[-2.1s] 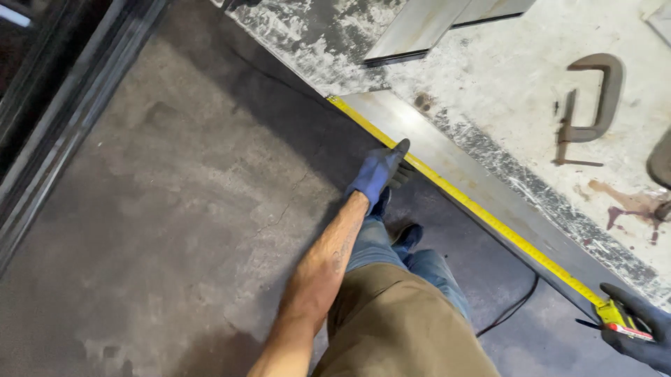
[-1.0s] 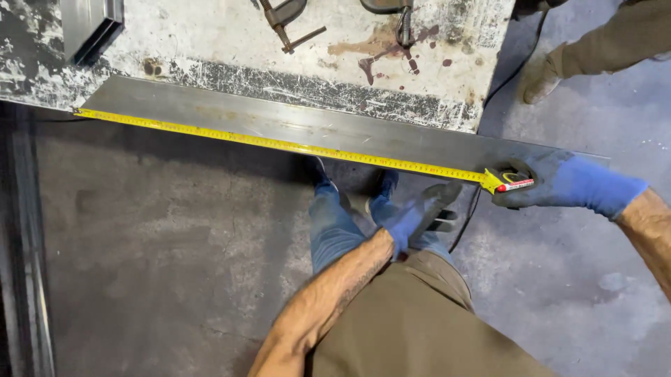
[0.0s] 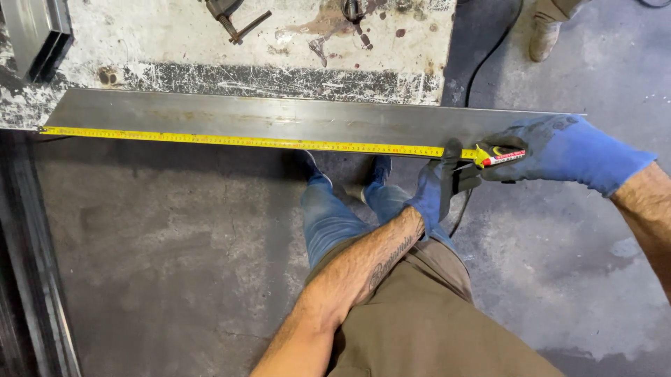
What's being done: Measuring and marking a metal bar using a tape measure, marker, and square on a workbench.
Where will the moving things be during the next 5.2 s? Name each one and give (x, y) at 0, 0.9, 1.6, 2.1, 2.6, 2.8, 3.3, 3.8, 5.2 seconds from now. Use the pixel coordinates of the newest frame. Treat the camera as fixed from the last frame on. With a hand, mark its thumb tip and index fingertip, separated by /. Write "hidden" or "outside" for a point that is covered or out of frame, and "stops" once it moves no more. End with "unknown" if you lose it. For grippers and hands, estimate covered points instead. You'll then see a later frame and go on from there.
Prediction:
yellow and black tape measure: (493, 156) (501, 157) (482, 158) (488, 150) (478, 155) (475, 156) (477, 153) (508, 155) (503, 148)
red and white marker: (504, 158) (539, 151) (492, 88) (422, 23) outside outside (471, 139) (431, 169) (419, 167)
translucent pink marker cap: hidden hidden (487, 135) (430, 75) (383, 27) (377, 18) stops
left hand: (455, 143)/(468, 145) (449, 145)/(464, 151) (456, 138)/(468, 144) (478, 140)/(486, 145) (466, 138)/(487, 153) (457, 138)/(476, 157) (463, 139)/(471, 142) (440, 173)/(456, 172) (412, 167)/(423, 158)
right hand: (488, 174)/(485, 144) (515, 157)/(522, 127) (493, 94)/(466, 85) (419, 45)/(410, 35) outside outside (452, 138)/(459, 127) (414, 165)/(422, 153) (406, 160)/(408, 153)

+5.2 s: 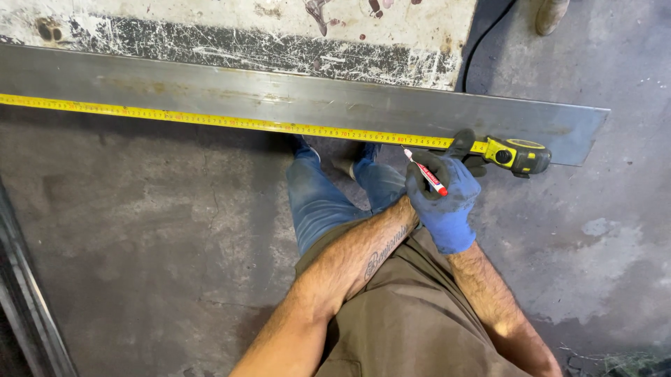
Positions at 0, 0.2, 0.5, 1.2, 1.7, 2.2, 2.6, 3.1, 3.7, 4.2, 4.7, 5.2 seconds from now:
yellow and black tape measure: (517, 156) (517, 156) (517, 155) (516, 157) (521, 156) (526, 157) (520, 155) hidden hidden (515, 156) (506, 161) (504, 164)
red and white marker: (426, 173) (426, 172) (427, 172) (435, 179) (450, 141) (463, 106) (460, 107) (456, 117) (474, 127) (454, 105) stops
left hand: (416, 168)/(429, 159) (399, 162)/(410, 155) (389, 170)/(402, 164) (400, 191)/(414, 189) (410, 196)/(424, 195) (465, 219)/(475, 217) (436, 212)/(442, 208) (67, 126)/(36, 129) (13, 94)/(11, 87) outside (8, 117)/outside (5, 141)/outside
right hand: (411, 164)/(416, 158) (411, 164)/(416, 158) (413, 163)/(416, 155) (420, 168)/(423, 160) (425, 156)/(440, 127) (427, 142)/(456, 89) (423, 140)/(452, 89) (418, 141)/(441, 103) (438, 145)/(460, 112) (415, 139)/(445, 86) (415, 137)/(448, 85) (411, 134)/(448, 86)

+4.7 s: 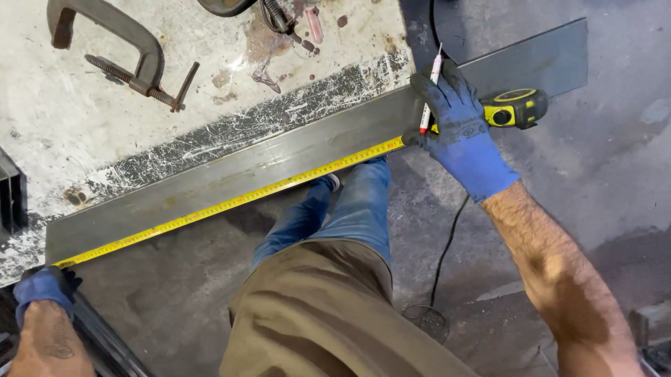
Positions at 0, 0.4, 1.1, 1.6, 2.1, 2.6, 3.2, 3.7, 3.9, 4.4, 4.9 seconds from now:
yellow and black tape measure: (514, 109) (512, 113) (487, 107) (492, 108) (373, 99) (106, 109) (3, 102) stops
red and white marker: (431, 92) (431, 95) (498, 92) (533, 89) (412, 63) (117, 102) (131, 91) (112, 146) (140, 157) (167, 190) (206, 202)
translucent pink marker cap: (313, 25) (313, 25) (313, 25) (313, 25) (313, 25) (313, 25) (313, 25) (313, 25) (298, 19) (157, 142) (223, 161)
left hand: (80, 272)/(70, 270) (86, 291)/(69, 281) (92, 249)/(92, 248) (16, 279)/(17, 280) (206, 188)/(182, 161) (46, 137)/(60, 86) (52, 104)/(3, 68) (116, 156)/(129, 136) (144, 181)/(149, 163) (156, 216)/(168, 189) (204, 220)/(187, 193)
right hand: (407, 137)/(414, 79) (402, 138)/(414, 81) (473, 121)/(481, 83) (500, 108)/(522, 75) (365, 90)/(392, 44) (120, 167)/(82, 97) (117, 103)/(118, 86) (267, 56)/(286, 13) (290, 37)/(300, 8) (158, 132)/(145, 102) (234, 163)/(197, 124)

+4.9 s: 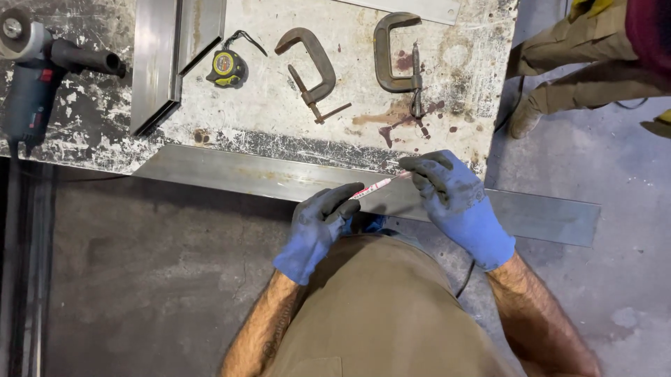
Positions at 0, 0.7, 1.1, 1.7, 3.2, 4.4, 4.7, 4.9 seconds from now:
red and white marker: (367, 192) (366, 201) (338, 210) (274, 133) (278, 89) (494, 290) (497, 330) (490, 335)
translucent pink marker cap: (404, 175) (383, 198) (357, 212) hidden hidden (533, 305) (537, 344) (528, 348)
silver metal try square: (404, 6) (404, 6) (404, 6) (404, 6) (404, 6) (369, 1) (367, 12) (365, 15)
left hand: (359, 201)/(358, 181) (364, 208)/(369, 190) (351, 216)/(359, 206) (275, 136)/(281, 126) (290, 76)/(288, 69) (341, 21)/outside (339, 36)/(334, 2) (343, 37)/(338, 4)
right hand: (411, 179)/(407, 150) (386, 206)/(378, 188) (362, 222)/(357, 198) (315, 162)/(314, 146) (307, 109)/(309, 98) (517, 299)/(516, 285) (519, 333)/(512, 323) (512, 341)/(503, 331)

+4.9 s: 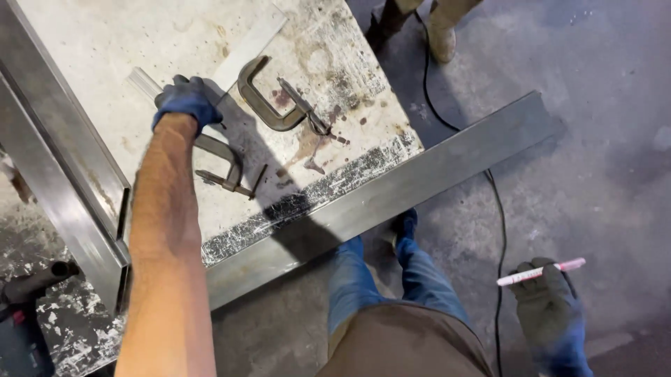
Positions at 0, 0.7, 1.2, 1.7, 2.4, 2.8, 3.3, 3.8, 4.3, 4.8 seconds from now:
red and white marker: (528, 274) (495, 249) (474, 193) (474, 186) (427, 212) (404, 207) (431, 189) (443, 129) (435, 136) (435, 135)
translucent pink marker cap: (571, 264) (542, 242) (527, 195) (533, 184) (453, 240) (433, 230) (456, 218) (461, 159) (454, 165) (455, 162)
silver metal try square: (222, 79) (156, 83) (330, 249) (344, 219) (356, 200) (351, 191) (359, 187) (364, 179) (357, 191) (361, 187)
left hand: (220, 107)/(197, 83) (182, 68)/(151, 55) (376, 242)/(366, 237) (394, 210)/(393, 219) (387, 193)/(382, 204) (377, 210)/(368, 218) (407, 231)/(394, 196) (399, 225)/(397, 194) (405, 228)/(397, 191) (423, 208)/(400, 187)
right hand: (551, 267)/(537, 263) (517, 243)/(502, 237) (501, 195)/(476, 184) (459, 197)/(461, 183) (425, 225)/(413, 211) (414, 220)/(394, 215) (436, 209)/(423, 189) (433, 146)/(429, 127) (428, 154)/(423, 136) (427, 151)/(422, 136)

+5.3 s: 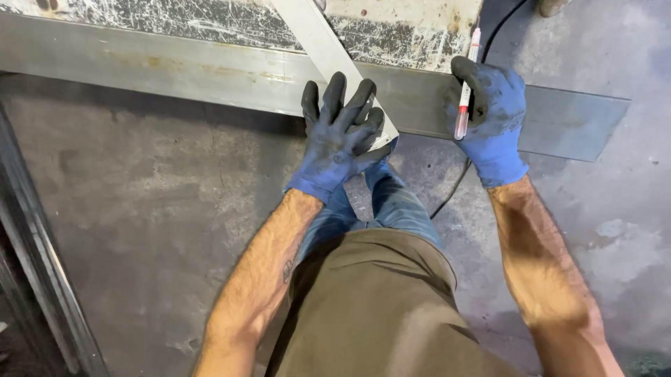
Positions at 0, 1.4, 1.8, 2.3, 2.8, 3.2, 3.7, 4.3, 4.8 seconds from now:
red and white marker: (469, 73) (410, 171) (396, 160) stops
translucent pink marker cap: (461, 126) (396, 193) (380, 183) (379, 187) (373, 187) stops
left hand: (390, 146)/(382, 119) (373, 124)/(395, 114) (376, 122)/(396, 114) (378, 125)/(397, 117) (375, 126)/(391, 119) (376, 125)/(392, 121) (375, 126)/(391, 120) (371, 126)/(388, 120) (374, 128)/(387, 128)
right hand: (452, 83)/(454, 65) (411, 146)/(427, 148) (395, 130)/(414, 141) (394, 142)/(409, 160) (392, 143)/(407, 161) (390, 143)/(404, 160) (389, 143)/(403, 160) (388, 143)/(404, 159) (389, 138)/(405, 154)

